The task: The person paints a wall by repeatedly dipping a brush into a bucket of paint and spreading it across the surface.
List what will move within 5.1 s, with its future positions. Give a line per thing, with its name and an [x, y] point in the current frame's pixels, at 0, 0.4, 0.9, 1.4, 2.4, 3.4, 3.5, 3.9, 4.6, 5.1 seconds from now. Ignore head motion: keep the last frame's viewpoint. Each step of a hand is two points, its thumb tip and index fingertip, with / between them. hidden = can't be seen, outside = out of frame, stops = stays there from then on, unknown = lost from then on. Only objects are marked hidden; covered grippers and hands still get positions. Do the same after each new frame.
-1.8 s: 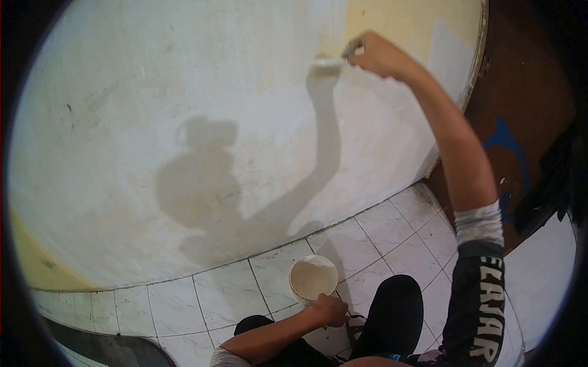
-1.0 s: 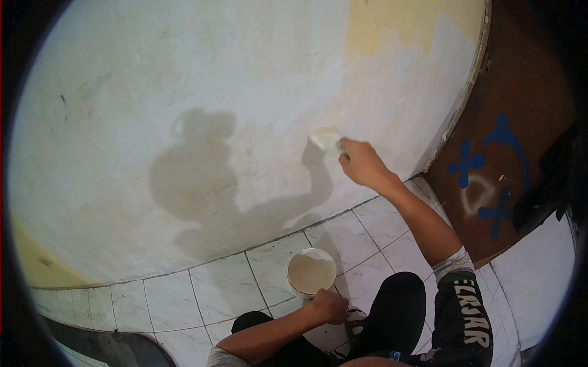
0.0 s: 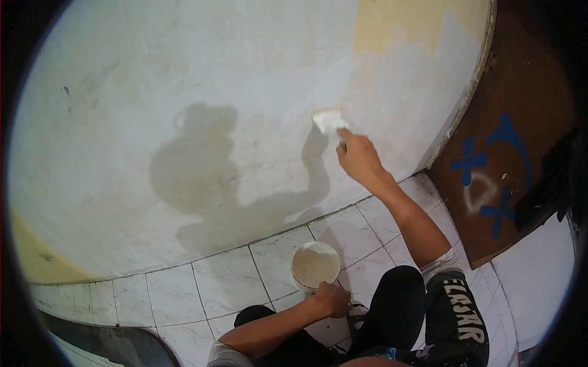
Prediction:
white paintbrush: [334, 124] [334, 60] [290, 68] [300, 92] [349, 102] [358, 112] [355, 144] [355, 194] [363, 192] [360, 194]
left hand: [351, 308]/[340, 299] [350, 309]/[338, 301] [348, 310]/[337, 302] [348, 313]/[336, 305] [346, 311]/[335, 304] [350, 305]/[337, 299] [351, 303]/[338, 297] [308, 249]/[294, 253] [289, 253]/[294, 270] [331, 252]/[327, 267]
right hand: [342, 144]/[342, 134] [350, 63]/[353, 55] [295, 96]/[300, 84] [317, 96]/[318, 89] [367, 106]/[367, 105] [372, 125]/[371, 117] [369, 147]/[366, 140] [372, 191]/[364, 183] [377, 195]/[363, 191] [373, 195]/[360, 191]

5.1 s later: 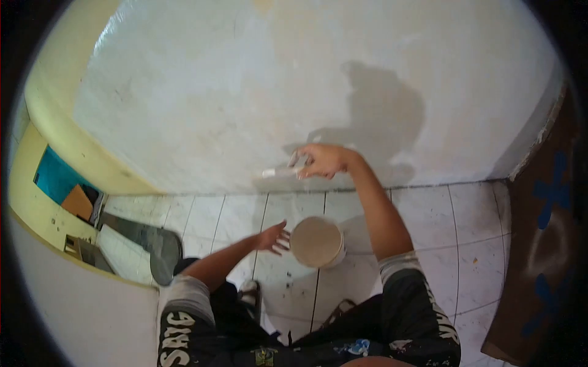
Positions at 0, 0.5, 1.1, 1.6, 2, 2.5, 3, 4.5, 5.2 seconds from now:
white paintbrush: [283, 172] [307, 236] [310, 236] [311, 242] [313, 243] [327, 236] [240, 49] [233, 7] outside
left hand: [288, 225]/[289, 239] [291, 312]/[283, 306] [277, 313]/[280, 305] [267, 298]/[270, 292] [270, 296]/[272, 291] [274, 299]/[275, 291] [285, 305]/[289, 294] [274, 292]/[280, 280] [276, 293]/[280, 281]
right hand: [299, 178]/[295, 170] [322, 228]/[321, 226] [318, 243]/[316, 241] [321, 248]/[321, 246] [322, 242]/[325, 241] [343, 233]/[344, 240] [245, 85]/[257, 66] [238, 18]/[247, 2] outside

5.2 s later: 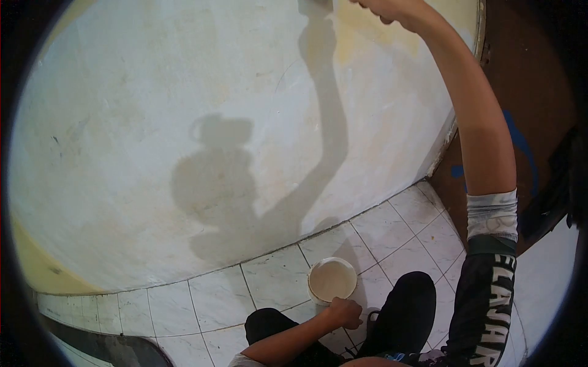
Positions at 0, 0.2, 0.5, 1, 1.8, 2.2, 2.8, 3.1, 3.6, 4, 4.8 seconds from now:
white paintbrush: [322, 2] [326, 8] [326, 120] [325, 36] outside [332, 65] [268, 10] [299, 125] [354, 23] [341, 64] [350, 145]
right hand: outside [340, 21]/[344, 9] [342, 140]/[339, 128] [344, 59]/[342, 45] [361, 1]/[361, 0] [346, 87]/[347, 78] [285, 30]/[287, 17] [315, 144]/[314, 133] [371, 31]/[370, 28] [351, 90]/[350, 74] [384, 53]/[384, 43]

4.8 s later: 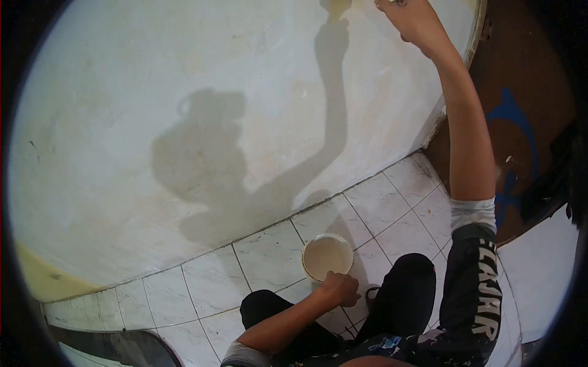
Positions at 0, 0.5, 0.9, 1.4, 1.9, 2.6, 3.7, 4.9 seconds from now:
white paintbrush: [344, 112] [346, 150] [358, 166] [361, 173] [362, 176] [363, 245] [359, 251] [392, 170]
left hand: [359, 298]/[348, 290] [356, 258]/[341, 256] [313, 248]/[290, 250] [319, 247]/[318, 256] [342, 240]/[337, 254] [404, 288]/[393, 289] [386, 289]/[381, 286] [394, 292]/[385, 287]
right hand: [384, 6]/outside [356, 159]/[351, 146] [371, 173]/[362, 168] [374, 176]/[362, 172] [375, 177]/[365, 172] [374, 239]/[367, 242] [370, 247]/[363, 249] [411, 169]/[406, 171]

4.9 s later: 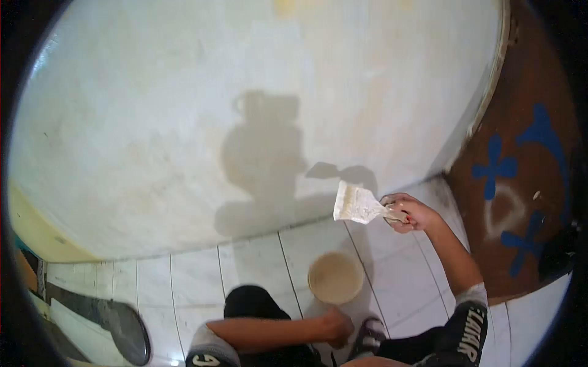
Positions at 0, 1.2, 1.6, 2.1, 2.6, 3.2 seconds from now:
white paintbrush: [366, 206] outside outside outside [279, 39] outside
left hand: [342, 342]/[336, 333] [339, 339]/[332, 327] [338, 337]/[333, 327] [341, 336]/[334, 324] stops
right hand: [391, 208]/[385, 210] outside outside outside [297, 58]/[299, 45] outside

